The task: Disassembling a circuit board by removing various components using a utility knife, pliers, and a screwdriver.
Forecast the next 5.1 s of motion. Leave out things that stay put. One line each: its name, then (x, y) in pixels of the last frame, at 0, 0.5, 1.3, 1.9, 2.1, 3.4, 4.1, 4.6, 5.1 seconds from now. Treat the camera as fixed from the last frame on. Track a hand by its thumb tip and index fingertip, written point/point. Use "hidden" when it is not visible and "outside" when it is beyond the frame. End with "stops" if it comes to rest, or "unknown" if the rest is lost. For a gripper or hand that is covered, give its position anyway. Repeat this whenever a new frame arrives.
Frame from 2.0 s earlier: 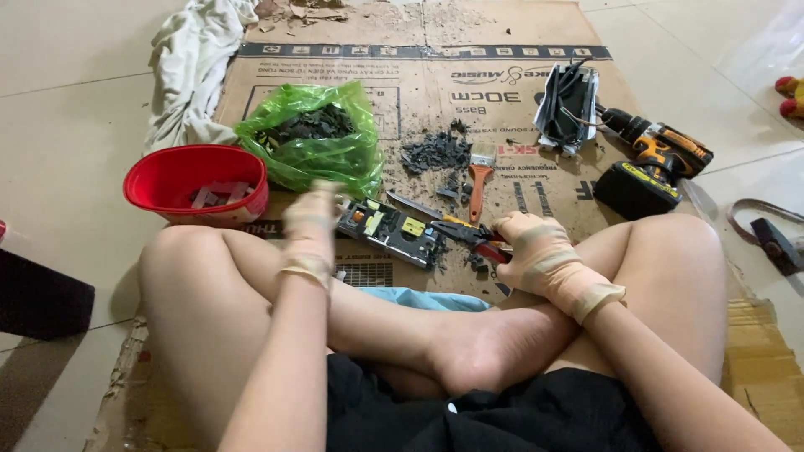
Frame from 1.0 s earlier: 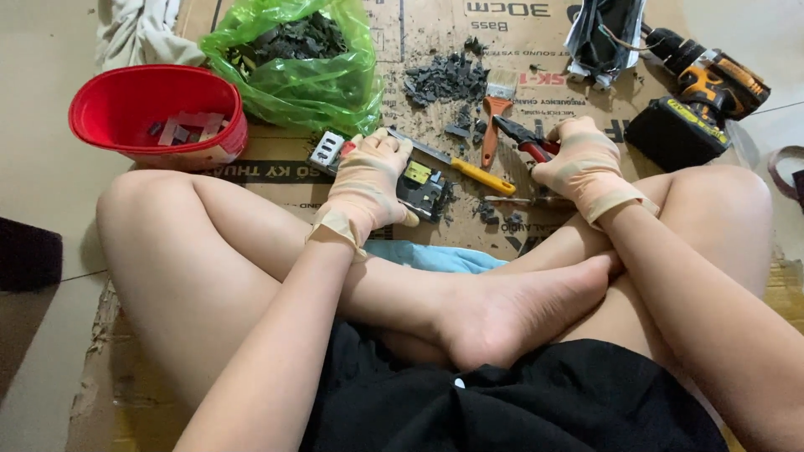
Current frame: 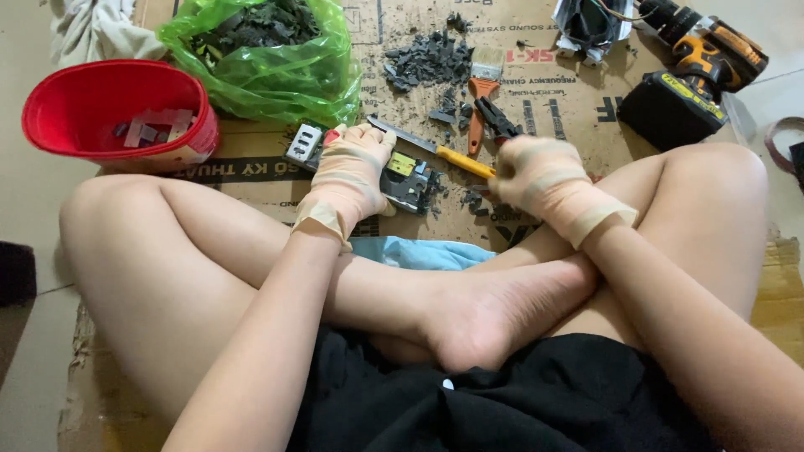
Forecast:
circuit board: (362, 167) (363, 168) (373, 193) (374, 199) (369, 202) (370, 211) (370, 209) (377, 214) (384, 215)
wooden-handled screwdriver: hidden hidden (524, 167) (464, 210) (459, 204) (466, 195) (447, 175) (431, 187) (443, 204)
left hand: (394, 210)/(391, 133) (394, 200)/(386, 138) (416, 214)/(384, 168) (420, 225)/(402, 164) (418, 230)/(405, 167) (410, 231)/(397, 185) (399, 220)/(398, 189) (409, 226)/(407, 186) (431, 218)/(414, 171)
right hand: (493, 180)/(502, 177) (525, 189)/(522, 178) (535, 132)/(532, 135) (453, 216)/(457, 221) (473, 213)/(466, 203) (480, 194)/(485, 202) (459, 192)/(465, 190) (447, 192)/(444, 198) (450, 220)/(458, 193)

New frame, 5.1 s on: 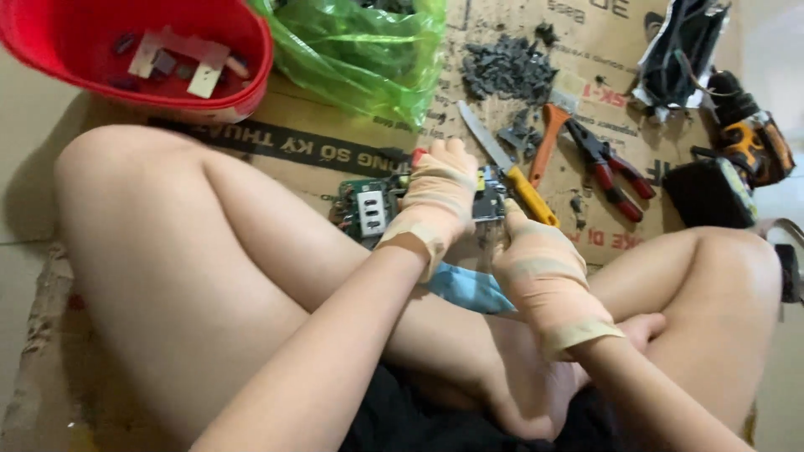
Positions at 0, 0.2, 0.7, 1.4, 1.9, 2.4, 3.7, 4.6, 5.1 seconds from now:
circuit board: (422, 203) (419, 202) (411, 201) (404, 195) (407, 194) (398, 206) stops
wooden-handled screwdriver: (513, 223) (515, 225) (510, 224) (533, 226) (536, 228) (534, 251) (497, 237) (504, 230) (512, 232)
left hand: (470, 217)/(461, 159) (456, 220)/(453, 168) (485, 196)/(489, 173) (455, 129)/(452, 131) (438, 238)/(442, 126) (421, 245)/(439, 181) (419, 245)/(438, 181) (432, 256)/(433, 184) (437, 257)/(435, 184)
right hand: (500, 233)/(508, 199) (511, 237)/(510, 210) (507, 242)/(503, 223) (535, 240)/(527, 214) (536, 241)/(527, 217) (538, 264)/(518, 237) (515, 255)/(500, 240) (503, 250)/(484, 236) (509, 244)/(500, 247)

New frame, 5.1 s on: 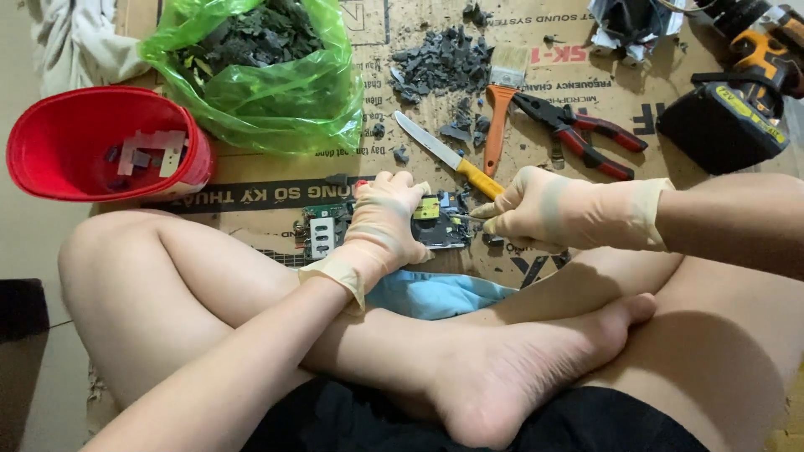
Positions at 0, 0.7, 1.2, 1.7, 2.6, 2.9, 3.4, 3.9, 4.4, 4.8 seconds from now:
wooden-handled screwdriver: (502, 221) (497, 231) (491, 232) (515, 210) (505, 233) (505, 230) (494, 224) (493, 224) (492, 224) (510, 210)
left hand: (431, 261)/(425, 192) (424, 264)/(422, 198) (445, 246)/(429, 190) (411, 169)/(399, 144) (417, 258)/(420, 192) (415, 256)/(421, 190) (408, 256)/(415, 191) (412, 256)/(414, 190) (415, 266)/(415, 196) (420, 254)/(423, 188)
right hand: (501, 234)/(494, 238) (492, 245)/(483, 237) (488, 244)/(476, 231) (504, 224)/(500, 201) (520, 249)/(497, 235) (523, 245)/(495, 229) (511, 231)/(492, 226) (507, 234)/(497, 227) (509, 213)/(474, 207) (515, 216)/(518, 222)

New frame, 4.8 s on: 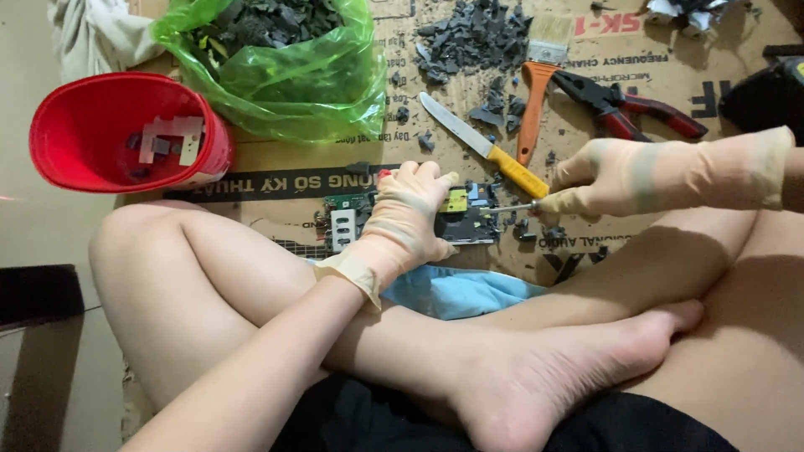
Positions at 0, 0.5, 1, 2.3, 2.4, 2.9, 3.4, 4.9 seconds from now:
wooden-handled screwdriver: (548, 203) (538, 228) (537, 245) (546, 228) (554, 224) (586, 241) (566, 208) (550, 205)
left hand: (447, 248)/(451, 177) (445, 251)/(449, 184) (449, 257)/(447, 185) (468, 194)/(465, 196) (454, 174)/(453, 172) (460, 229)/(441, 121) (455, 245)/(451, 168) (475, 249)/(470, 173)
right hand: (553, 211)/(556, 216) (549, 240)/(567, 238) (524, 236)/(546, 269) (531, 212)/(540, 250) (545, 213)/(547, 245) (588, 259)/(590, 245) (566, 226)/(567, 217) (555, 222)/(547, 215)

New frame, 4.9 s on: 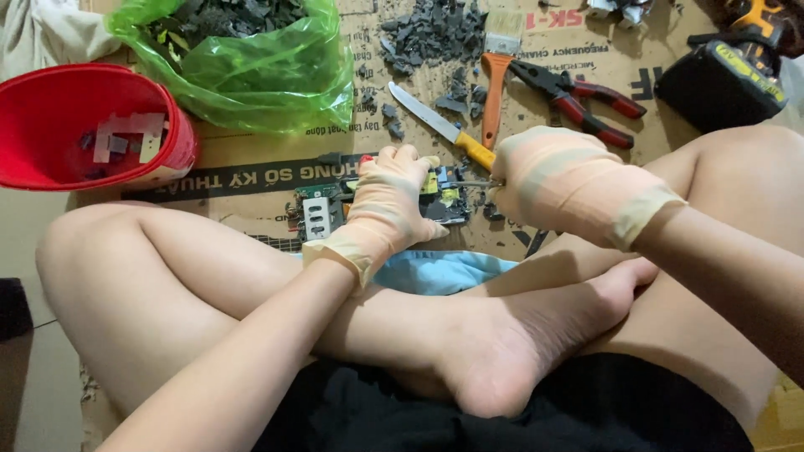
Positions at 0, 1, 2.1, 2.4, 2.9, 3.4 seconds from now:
wooden-handled screwdriver: (502, 183) (512, 210) (501, 192) (501, 185) (454, 174) (494, 180)
left hand: (437, 234)/(427, 164) (441, 229)/(431, 161) (445, 228)/(430, 171) (448, 227)/(431, 174) (452, 228)/(432, 175) (461, 180)/(485, 163)
right hand: (508, 197)/(500, 194) (505, 221)/(507, 198) (486, 206)/(488, 205) (496, 185)/(495, 174) (472, 182)/(477, 180) (737, 70)/(731, 64)

